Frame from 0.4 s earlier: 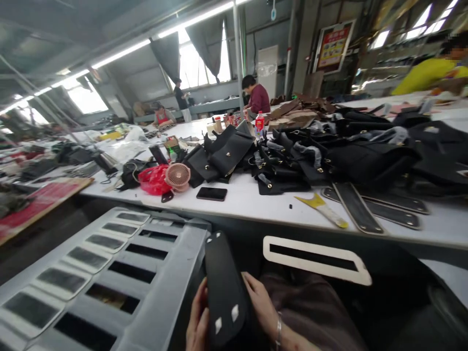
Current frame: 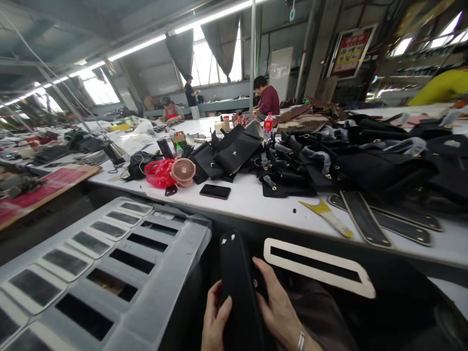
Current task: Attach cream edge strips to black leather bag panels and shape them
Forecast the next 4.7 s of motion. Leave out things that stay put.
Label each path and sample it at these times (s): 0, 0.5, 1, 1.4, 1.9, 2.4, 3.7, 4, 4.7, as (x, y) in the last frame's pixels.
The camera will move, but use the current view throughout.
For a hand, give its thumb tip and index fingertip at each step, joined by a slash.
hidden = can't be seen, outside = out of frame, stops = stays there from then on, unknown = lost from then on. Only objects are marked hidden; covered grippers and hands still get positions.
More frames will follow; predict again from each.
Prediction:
black leather bag: (238, 291) (245, 296) (249, 293) (255, 294) (254, 296) (251, 294) hidden (246, 315) (232, 311)
left hand: (223, 292)/(221, 280) (236, 293)/(227, 275) (240, 287)/(234, 270) (245, 283)/(240, 267) (239, 269)/(240, 262) (237, 267)/(243, 277) unknown
right hand: (256, 288)/(251, 263) (258, 291)/(252, 269) (263, 277)/(264, 297) (263, 264)/(258, 268) (264, 276)/(261, 286) (263, 275)/(259, 289) unknown

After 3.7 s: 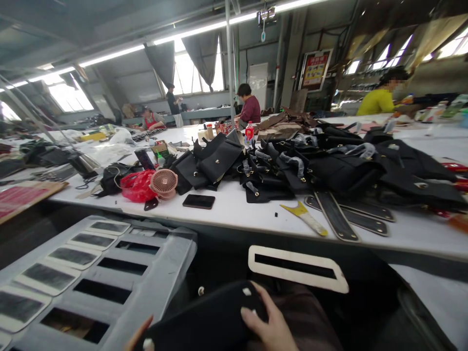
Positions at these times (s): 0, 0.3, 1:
black leather bag: hidden (230, 334) (215, 332)

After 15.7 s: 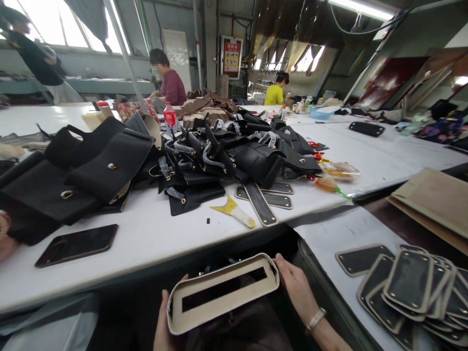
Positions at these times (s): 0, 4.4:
cream slotted edge strip: (223, 292) (199, 277)

